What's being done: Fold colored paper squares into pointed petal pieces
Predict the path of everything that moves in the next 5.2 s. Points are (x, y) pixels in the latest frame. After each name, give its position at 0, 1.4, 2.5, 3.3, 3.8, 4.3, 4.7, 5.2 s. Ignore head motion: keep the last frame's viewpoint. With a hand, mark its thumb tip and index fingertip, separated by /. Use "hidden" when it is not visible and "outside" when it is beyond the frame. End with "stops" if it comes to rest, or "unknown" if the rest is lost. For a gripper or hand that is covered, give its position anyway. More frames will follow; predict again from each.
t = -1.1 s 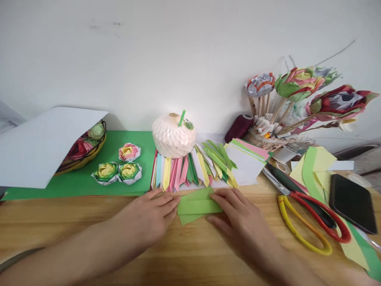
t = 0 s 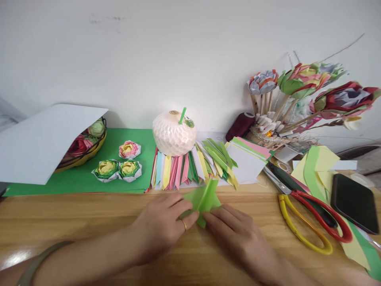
green paper petal piece: (205, 200) (201, 194) (201, 197) (202, 194) (201, 195) (198, 201) (207, 224) (207, 227)
flat green paper sheet: (194, 206) (193, 205) (193, 205) (193, 205) (193, 205) (190, 195) (195, 200) (195, 200)
left hand: (193, 217)/(198, 214) (188, 198)/(192, 202) (189, 213)/(182, 218) (191, 217)/(194, 214) (191, 218)/(192, 216) (189, 216)/(189, 213) (188, 217)/(192, 213) (186, 219)/(187, 216)
right hand: (212, 226)/(200, 221) (200, 216)/(193, 209) (205, 208)/(203, 215) (206, 206)/(205, 213) (207, 205)/(204, 208) (197, 237)/(191, 217) (215, 203)/(209, 206) (205, 206)/(206, 209)

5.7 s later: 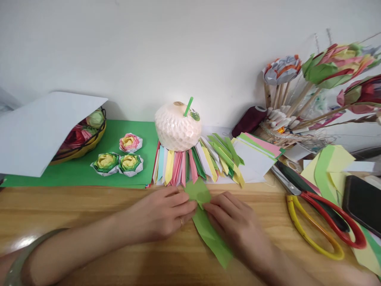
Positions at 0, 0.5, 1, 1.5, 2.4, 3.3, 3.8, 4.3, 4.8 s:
green paper petal piece: (208, 225) (208, 225) (207, 224) (211, 226) (208, 203) (207, 200) (207, 200) (208, 200) (210, 207)
flat green paper sheet: (199, 198) (199, 198) (199, 198) (199, 198) (199, 198) (199, 198) (199, 198) (199, 198) (199, 208)
left hand: (190, 215)/(195, 211) (191, 214)/(200, 208) (192, 213)/(198, 209) (190, 212)/(197, 209) (195, 225)/(201, 220) (196, 226)/(204, 217) (198, 225)/(199, 220) (196, 227)/(201, 221) (196, 223)/(199, 219)
right hand: (209, 210)/(203, 212) (207, 215)/(203, 216) (209, 211)/(200, 204) (231, 218)/(226, 229) (217, 219)/(210, 222) (216, 211)/(217, 219) (215, 210)/(217, 218) (217, 209)/(218, 215) (232, 200)/(218, 192)

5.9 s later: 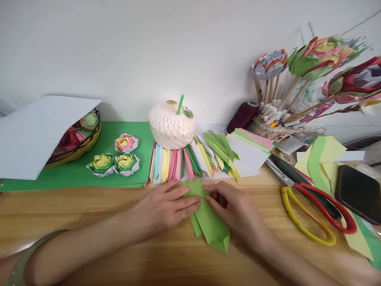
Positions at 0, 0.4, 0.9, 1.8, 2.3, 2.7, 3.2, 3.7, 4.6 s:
green paper petal piece: (210, 218) (207, 216) (207, 216) (201, 194) (202, 193) (201, 193) (202, 190) stops
left hand: (188, 208)/(200, 203) (190, 207)/(198, 203) (188, 209)/(201, 201) (186, 199)/(190, 197) (193, 197)/(193, 197) (192, 195)/(192, 200) (192, 190)/(193, 196) (194, 187)/(193, 195) (195, 179)/(191, 192)
right hand: (210, 196)/(206, 198) (212, 204)/(205, 203) (212, 209)/(204, 206) (230, 198)/(223, 196) (226, 203)/(221, 201) (219, 201)/(219, 209) (221, 195)/(220, 205) (220, 193)/(220, 202) (221, 189)/(221, 200)

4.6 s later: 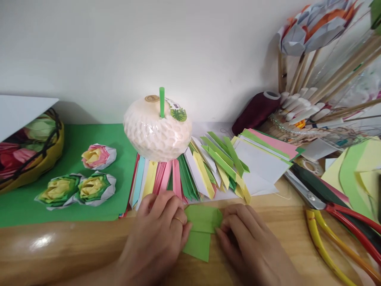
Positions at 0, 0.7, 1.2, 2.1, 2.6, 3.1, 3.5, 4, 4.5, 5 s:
green paper petal piece: (199, 218) (201, 220) (199, 225) (208, 236) (199, 242) (192, 235) (192, 241) (192, 239) (191, 238) (191, 234)
flat green paper sheet: (198, 238) (198, 238) (198, 238) (190, 230) stops
left hand: (188, 209)/(184, 221) (200, 228)/(199, 235) (176, 244)/(188, 237) (188, 245)/(183, 246) (182, 238)/(193, 233) (175, 241)/(174, 245) (177, 237)/(179, 232) (176, 246)/(175, 241) (175, 248)/(174, 248) (174, 241)/(176, 244)
right hand: (225, 221)/(224, 235) (230, 251)/(210, 240) (248, 254)/(221, 245) (220, 258)/(231, 247) (232, 253)/(211, 249) (219, 247)/(209, 238) (219, 248)/(207, 238) (216, 246)/(201, 228) (217, 243)/(212, 242) (218, 233)/(216, 245)

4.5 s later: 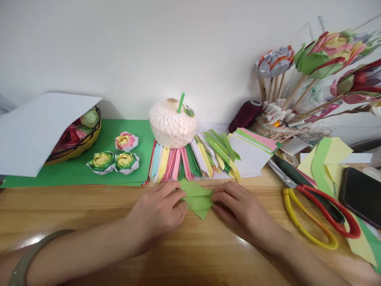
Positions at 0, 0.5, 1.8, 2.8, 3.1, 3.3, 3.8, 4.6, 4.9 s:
green paper petal piece: (196, 199) (196, 197) (197, 195) (197, 195) (197, 196) (197, 196) (200, 192) (194, 196) (195, 196)
left hand: (186, 202)/(184, 206) (185, 198)/(185, 204) (187, 192)/(186, 201) (184, 193)/(181, 199) (184, 194)/(181, 200) (184, 193)/(182, 199) (194, 206)/(202, 199) (181, 214)/(186, 198) (184, 213)/(187, 203)
right hand: (215, 202)/(211, 203) (216, 196)/(214, 204) (213, 193)/(216, 203) (214, 194)/(216, 204) (214, 194)/(217, 204) (215, 194)/(216, 203) (219, 195)/(220, 200) (207, 255)/(205, 193) (212, 209)/(205, 188)

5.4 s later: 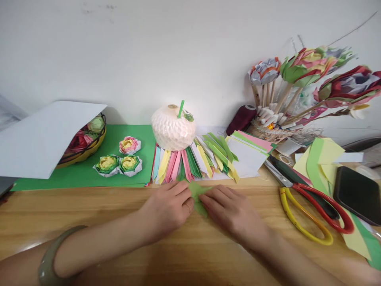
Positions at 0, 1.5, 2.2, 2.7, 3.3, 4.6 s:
green paper petal piece: (196, 196) (200, 193) (199, 196) (200, 204) (203, 209) (195, 204)
left hand: (193, 201)/(190, 203) (191, 207)/(195, 199) (190, 200)/(189, 199) (204, 208)/(201, 202) (201, 208)/(198, 225) (204, 206)/(206, 204)
right hand: (206, 205)/(199, 201) (211, 192)/(212, 195) (212, 197)/(215, 198) (210, 206)/(207, 199) (205, 208)/(208, 224) (207, 208)/(207, 221)

